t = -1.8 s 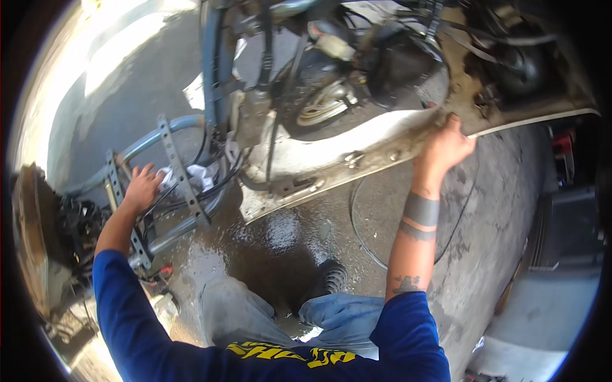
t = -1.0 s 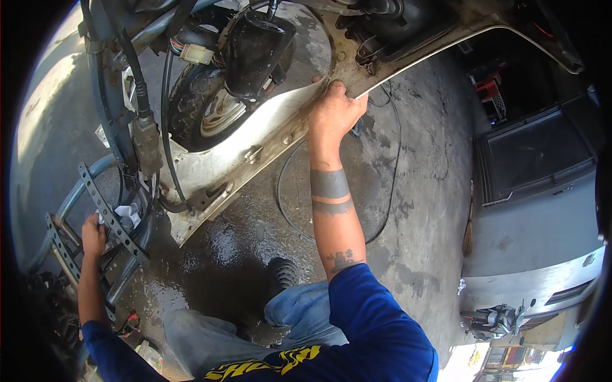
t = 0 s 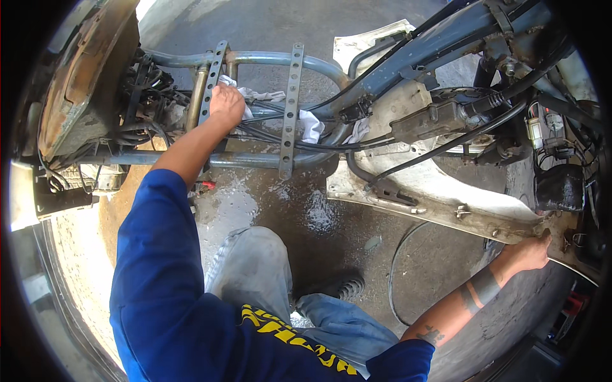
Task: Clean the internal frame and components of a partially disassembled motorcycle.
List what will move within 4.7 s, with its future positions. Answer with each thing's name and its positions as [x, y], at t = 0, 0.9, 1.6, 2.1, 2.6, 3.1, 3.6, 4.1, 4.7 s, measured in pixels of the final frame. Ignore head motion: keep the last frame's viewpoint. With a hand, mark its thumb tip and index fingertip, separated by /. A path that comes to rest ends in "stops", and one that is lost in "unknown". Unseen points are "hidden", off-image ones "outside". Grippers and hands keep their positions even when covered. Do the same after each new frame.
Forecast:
large white cleaning rag: [239, 95] [234, 85] [236, 68] [230, 66] [237, 70] [244, 75] [240, 87] [248, 103] [242, 85]
left hand: [232, 103]/[230, 97] [236, 78]/[236, 74] [232, 53]/[233, 45] [231, 43]/[230, 42] unknown
right hand: [548, 226]/[544, 218] [543, 228]/[553, 221] [544, 230]/[553, 222] [547, 235]/[546, 226] [546, 233]/[546, 223] [542, 233]/[547, 231] [548, 230]/[548, 229] [544, 231]/[543, 229] [545, 232]/[548, 230]

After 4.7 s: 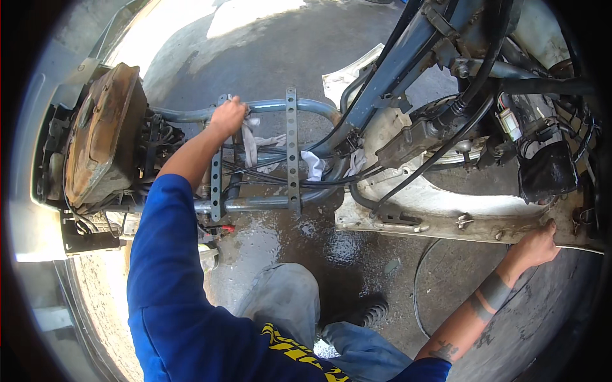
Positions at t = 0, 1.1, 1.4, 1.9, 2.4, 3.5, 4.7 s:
large white cleaning rag: [249, 134] [313, 141] [315, 139] [293, 148] [287, 151] [326, 167] [316, 153]
left hand: [240, 121]/[240, 121] [305, 159]/[307, 141] [309, 147]/[312, 140] [303, 154]/[314, 137] [292, 154]/[301, 140] [323, 181]/[326, 168] [326, 162]/[322, 156]
right hand: [554, 220]/[558, 216] [550, 209]/[560, 198] [551, 213]/[560, 206] [546, 207]/[554, 205] [539, 205]/[550, 202] [553, 206]/[563, 197] [550, 203]/[554, 203]

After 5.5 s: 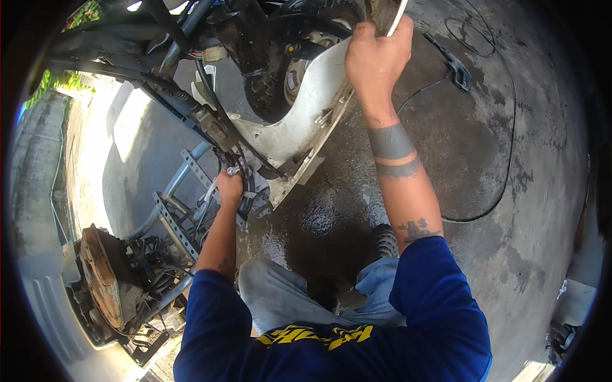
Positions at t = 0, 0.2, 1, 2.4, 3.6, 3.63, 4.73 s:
large white cleaning rag: [230, 174] [233, 181] [218, 186] [224, 181] [214, 190] [214, 188] [221, 141]
left hand: [243, 176]/[236, 171] [240, 186]/[237, 172] [243, 170]/[237, 143] [250, 168]/[249, 159] [207, 188]/[209, 182] [207, 187]/[209, 183] [212, 137]/[214, 136]
right hand: [368, 24]/[381, 15] [370, 24]/[385, 16] [373, 27]/[387, 13] [354, 24]/[407, 6] [223, 142]/[224, 113] [223, 142]/[223, 114] [237, 148]/[233, 107]

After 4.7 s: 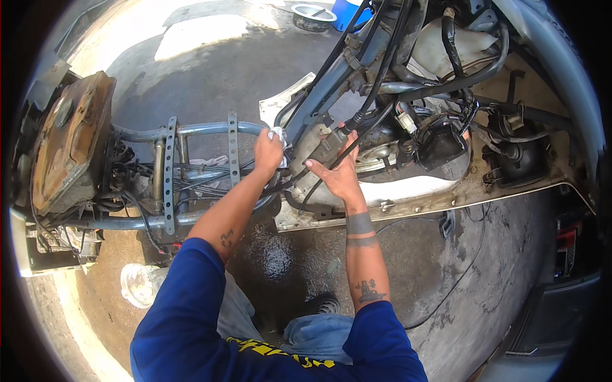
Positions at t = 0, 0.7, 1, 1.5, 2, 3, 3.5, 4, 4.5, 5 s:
large white cleaning rag: [278, 141] [185, 206] [124, 276] hidden hidden [146, 281] [174, 196] [181, 183] [161, 145] [179, 174]
left hand: [276, 132]/[276, 132] [184, 188]/[181, 196] [127, 266]/[126, 270] [158, 287]/[152, 273] [145, 289]/[143, 283] [146, 290]/[144, 279] [168, 205]/[165, 188] [173, 183]/[180, 173] [186, 144]/[190, 137] [174, 188]/[171, 174]
right hand: [305, 167]/[328, 135] [308, 170]/[337, 128] [310, 175]/[338, 130] [328, 157]/[359, 142] [311, 110]/[342, 102] [305, 91]/[332, 76] [307, 92]/[315, 91] [306, 90]/[312, 94] [301, 91]/[308, 94] [300, 93]/[309, 94]

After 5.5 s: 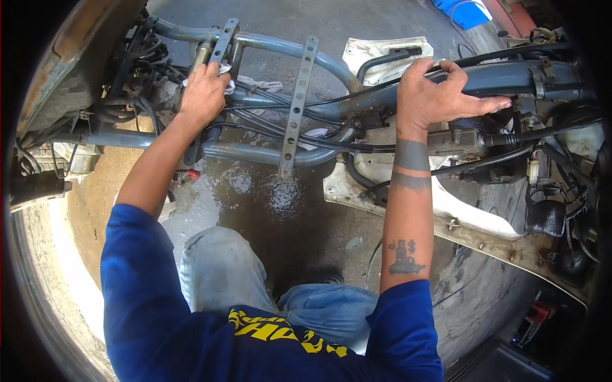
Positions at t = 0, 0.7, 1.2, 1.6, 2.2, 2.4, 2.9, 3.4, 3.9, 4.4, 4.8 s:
large white cleaning rag: [222, 78] [248, 112] [237, 149] [232, 147] [277, 155] [297, 149] [335, 145] [338, 153] [303, 175] [99, 186] [138, 212]
left hand: [219, 92]/[222, 82] [249, 131]/[250, 117] [246, 173]/[256, 158] [224, 177]/[242, 167] [289, 169]/[302, 159] [309, 173]/[320, 166] [331, 167]/[341, 163] [323, 156]/[337, 149] [286, 171]/[306, 165] [91, 198]/[91, 175] [139, 222]/[137, 203]
right hand: [430, 58]/[445, 62] [435, 58]/[445, 64] [429, 51]/[443, 56] [445, 64]/[454, 68] [437, 61]/[449, 66] [443, 64]/[453, 71] [447, 65]/[454, 71] [444, 63]/[454, 70] [421, 67]/[443, 63] [350, 133]/[356, 119] [350, 140]/[355, 129]

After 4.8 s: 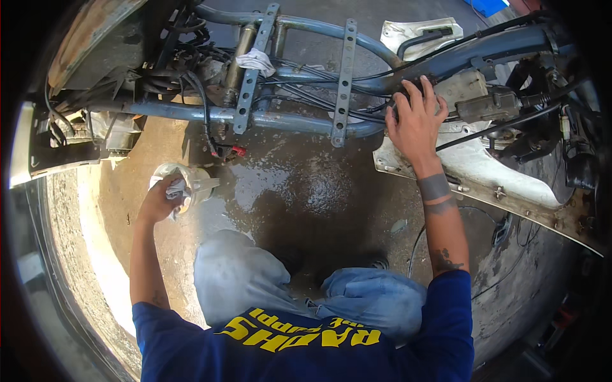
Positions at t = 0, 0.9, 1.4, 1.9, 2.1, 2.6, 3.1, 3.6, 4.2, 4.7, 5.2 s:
small white rag piece: [255, 62] [255, 62] [255, 62] [259, 58] [304, 123] hidden hidden hidden hidden hidden [274, 153]
left hand: [175, 200]/[175, 181] [172, 196]/[170, 197] [189, 150]/[187, 142] [257, 57]/[252, 52] [292, 131]/[290, 125] [349, 139]/[350, 129] [339, 130]/[339, 119] unknown
right hand: [394, 108]/[398, 97] [414, 116]/[411, 113] [403, 120]/[406, 112] [399, 114]/[398, 111] [404, 118]/[403, 117] [396, 122]/[398, 119] stops

